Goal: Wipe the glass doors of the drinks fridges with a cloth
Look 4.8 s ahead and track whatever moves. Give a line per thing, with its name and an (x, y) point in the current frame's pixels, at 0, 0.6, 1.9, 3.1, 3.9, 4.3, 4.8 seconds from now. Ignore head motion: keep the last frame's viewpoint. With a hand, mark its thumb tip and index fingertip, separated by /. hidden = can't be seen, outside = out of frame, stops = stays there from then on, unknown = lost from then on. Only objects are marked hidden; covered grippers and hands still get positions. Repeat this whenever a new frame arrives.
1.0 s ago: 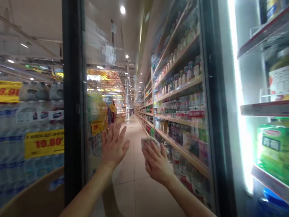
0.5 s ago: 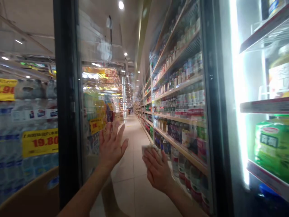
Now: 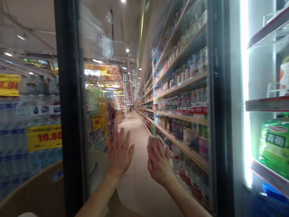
white cleaning cloth: (156, 144) (171, 153) (177, 142) (191, 131) (152, 146) (162, 140) (170, 142)
left hand: (130, 142)/(128, 130) (131, 148)/(129, 136) stops
right hand: (152, 157)/(150, 144) (166, 166)/(163, 155) (170, 155)/(172, 143) (178, 142)/(182, 131) (153, 159)/(146, 149) (161, 152)/(158, 140) (168, 152)/(168, 142)

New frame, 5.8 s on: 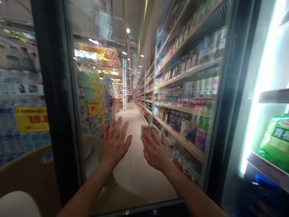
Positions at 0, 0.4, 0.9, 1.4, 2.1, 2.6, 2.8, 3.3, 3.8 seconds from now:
white cleaning cloth: (150, 133) (157, 123) (136, 125) (144, 121) (152, 122) (151, 123) (212, 117) (193, 136) (193, 155)
left hand: (130, 135)/(128, 122) (131, 134)/(128, 121) (130, 134)/(127, 122) (127, 132)/(125, 120) (128, 132)/(128, 121) (127, 132)/(128, 120) (127, 133)/(128, 121) (126, 138)/(129, 128) (125, 164)/(126, 155)
right hand: (151, 145)/(148, 132) (152, 136)/(152, 123) (137, 138)/(135, 126) (140, 136)/(137, 125) (148, 136)/(146, 124) (155, 132)/(152, 120) (191, 124)/(199, 112) (171, 149)/(178, 138) (176, 161)/(184, 153)

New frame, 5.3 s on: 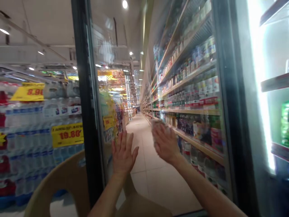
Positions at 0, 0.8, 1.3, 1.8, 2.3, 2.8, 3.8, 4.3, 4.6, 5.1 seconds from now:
white cleaning cloth: (159, 128) (160, 123) (169, 117) (168, 122) (177, 120) (160, 121) (174, 85) (170, 37) (179, 2) outside
right hand: (160, 139)/(156, 127) (164, 133)/(160, 121) (170, 127)/(164, 117) (166, 136)/(160, 125) (174, 131)/(168, 120) (159, 135)/(153, 125) (167, 100)/(165, 87) (159, 55)/(159, 39) (164, 27)/(167, 4) (161, 5)/outside

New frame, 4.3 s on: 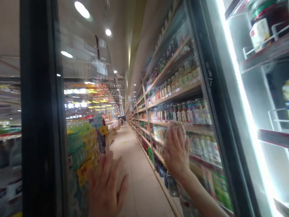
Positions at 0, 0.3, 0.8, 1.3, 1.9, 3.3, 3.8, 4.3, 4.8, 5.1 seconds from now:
white cleaning cloth: (175, 133) (185, 99) (172, 74) (177, 66) (172, 68) hidden hidden (123, 70) (131, 86) (130, 74)
left hand: (122, 175)/(121, 161) (123, 165)/(125, 146) (122, 92)/(115, 71) (121, 92)/(113, 74) (125, 89)/(114, 74) unknown
right hand: (163, 151)/(163, 134) (167, 117)/(171, 99) (161, 91)/(164, 72) (172, 79)/(172, 65) (172, 76)/(172, 64) (163, 86)/(165, 74) unknown

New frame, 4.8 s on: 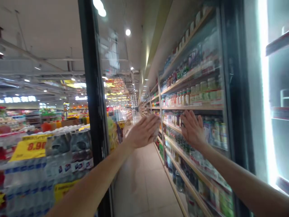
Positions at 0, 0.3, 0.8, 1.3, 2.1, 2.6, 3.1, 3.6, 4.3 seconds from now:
white cleaning cloth: (155, 127) (155, 118) (151, 94) (158, 98) (169, 94) (176, 116) (143, 109) (149, 158) (151, 136)
left hand: (151, 128)/(154, 113) (148, 120)/(150, 106) (160, 103)/(159, 89) (168, 109)/(167, 96) (174, 100)/(174, 86) (175, 119)/(179, 106) (150, 122)/(152, 106) (145, 156)/(149, 140) (155, 145)/(156, 128)
right hand: (182, 127)/(181, 115) (184, 127)/(182, 116) (186, 127)/(183, 116) (186, 128)/(184, 116) (190, 129)/(189, 117) (188, 128)/(185, 116) stops

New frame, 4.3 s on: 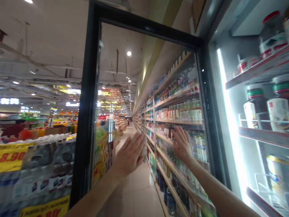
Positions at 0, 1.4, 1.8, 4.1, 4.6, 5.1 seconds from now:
white cleaning cloth: (142, 146) (158, 117) (190, 120) hidden hidden hidden
left hand: (144, 155)/(146, 139) (160, 135)/(155, 116) (152, 147)/(147, 128) unknown
right hand: (174, 141)/(172, 130) (158, 132)/(157, 116) (185, 126)/(178, 116) unknown

